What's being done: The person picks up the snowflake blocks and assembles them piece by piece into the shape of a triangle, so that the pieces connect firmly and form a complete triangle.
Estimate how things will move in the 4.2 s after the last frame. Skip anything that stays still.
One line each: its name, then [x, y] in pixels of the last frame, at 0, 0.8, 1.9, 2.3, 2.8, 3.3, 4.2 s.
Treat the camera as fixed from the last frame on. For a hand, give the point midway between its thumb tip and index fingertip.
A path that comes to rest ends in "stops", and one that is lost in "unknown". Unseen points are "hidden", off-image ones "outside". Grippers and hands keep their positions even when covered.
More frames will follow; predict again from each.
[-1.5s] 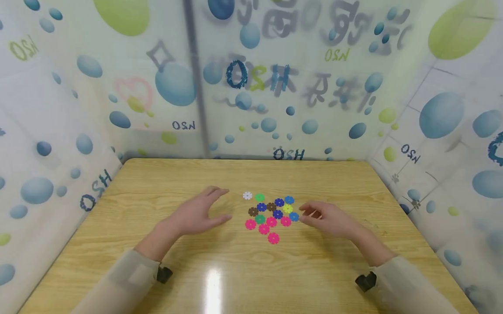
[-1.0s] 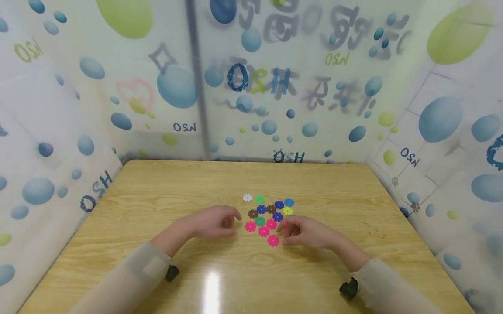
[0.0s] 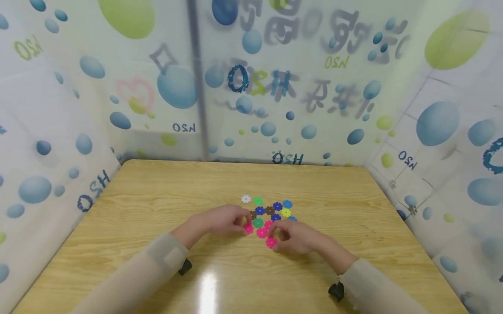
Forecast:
pink snowflake block: [248, 229] [248, 231] [244, 233] [247, 225] [250, 216] [255, 214] [255, 218]
pink snowflake block: [271, 242] [273, 243] [282, 242] [279, 231] [273, 214] [267, 213] [264, 217]
left hand: [245, 230] [244, 232] [240, 231] [241, 222] [246, 216] [250, 215] [251, 216]
right hand: [266, 243] [268, 243] [277, 244] [276, 231] [270, 216] [265, 214] [263, 219]

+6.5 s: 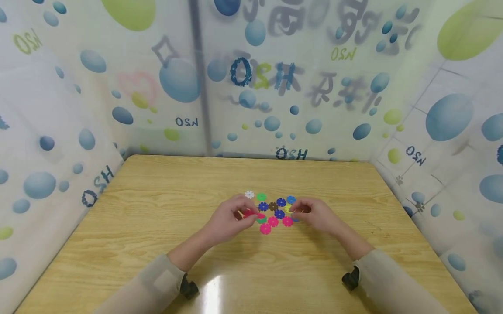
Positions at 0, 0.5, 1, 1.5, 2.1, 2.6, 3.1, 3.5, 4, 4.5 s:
light blue snowflake block: [296, 218] [295, 216] [297, 216] [298, 219] [280, 216] [273, 217] [271, 216] [272, 221] [271, 220] [268, 219]
right hand: [288, 214] [292, 215] [292, 217] [294, 216] [278, 213] [270, 214] [270, 214] [270, 218] stops

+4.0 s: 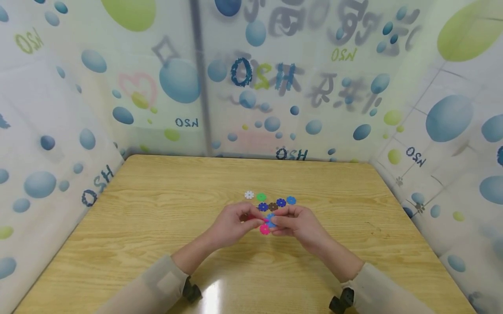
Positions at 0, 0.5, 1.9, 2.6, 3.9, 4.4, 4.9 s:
pink snowflake block: [264, 221] [259, 218] [255, 219] stops
light blue snowflake block: [271, 221] [268, 219] [263, 221] stops
pink snowflake block: hidden hidden [286, 222] [288, 223] [275, 217] stops
right hand: [269, 218] [267, 218] [284, 220] [284, 223] [271, 219] stops

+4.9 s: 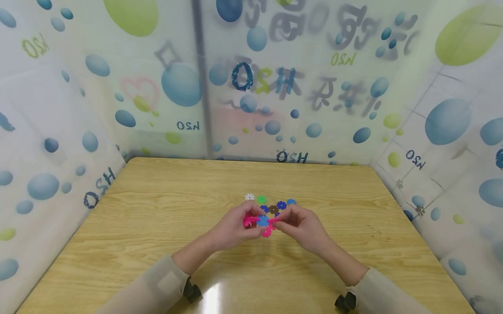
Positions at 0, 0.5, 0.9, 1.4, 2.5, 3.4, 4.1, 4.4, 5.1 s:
yellow snowflake block: [288, 211] [288, 211] [288, 211] [288, 211] hidden [289, 211] [298, 219] [292, 219] [281, 219]
right hand: [271, 223] [270, 224] [270, 226] [274, 223] [274, 222] [287, 211] [293, 218] [288, 217] [278, 216]

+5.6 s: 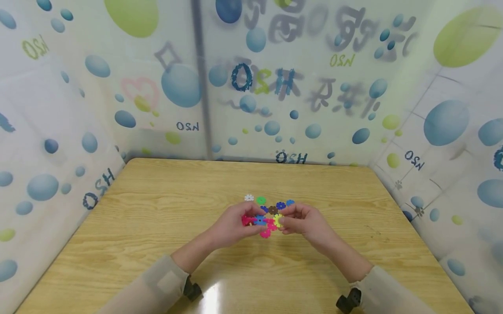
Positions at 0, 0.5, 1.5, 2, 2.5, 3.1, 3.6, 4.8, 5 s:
pink snowflake block: [246, 221] [246, 221] [246, 220] [247, 209] [251, 199] [256, 197] [258, 200] [258, 207] [258, 206]
pink snowflake block: [252, 220] [252, 220] [252, 220] [255, 211] [257, 205] [258, 206] [259, 208] [259, 215] [259, 215]
light blue snowflake block: [260, 221] [259, 221] [259, 221] [263, 215] [264, 211] [262, 213] [262, 219] [260, 226] [260, 226]
pink snowflake block: [270, 222] [268, 223] [268, 224] [270, 221] [271, 217] [265, 224] [261, 229] [259, 236] [259, 236]
yellow snowflake block: [278, 222] [277, 222] [275, 224] [277, 226] [276, 224] [266, 233] [261, 236] [258, 245] [258, 245]
left hand: [261, 222] [261, 223] [260, 224] [259, 209] [248, 198] [253, 197] [259, 201] [258, 208] [258, 208]
right hand: [276, 218] [275, 219] [273, 220] [274, 224] [273, 223] [263, 231] [259, 235] [287, 202] [286, 201]

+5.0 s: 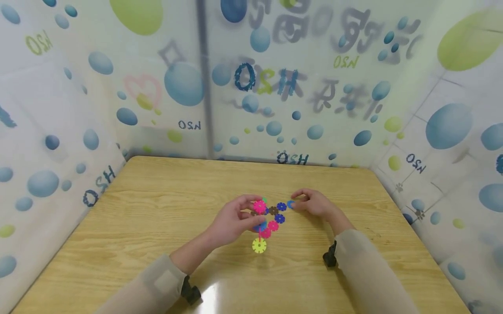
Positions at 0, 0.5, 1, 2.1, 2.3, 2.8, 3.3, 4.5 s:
yellow snowflake block: [259, 245] [260, 246] [259, 246] [260, 249] [260, 249] [261, 248] [262, 248] [264, 255]
light blue snowflake block: [291, 204] [292, 204] [297, 205] [278, 210] [277, 210] [277, 210] [275, 209] [273, 214]
right hand: [287, 202] [288, 203] [292, 205] [276, 213] [275, 214] [274, 214] [273, 214] [269, 216]

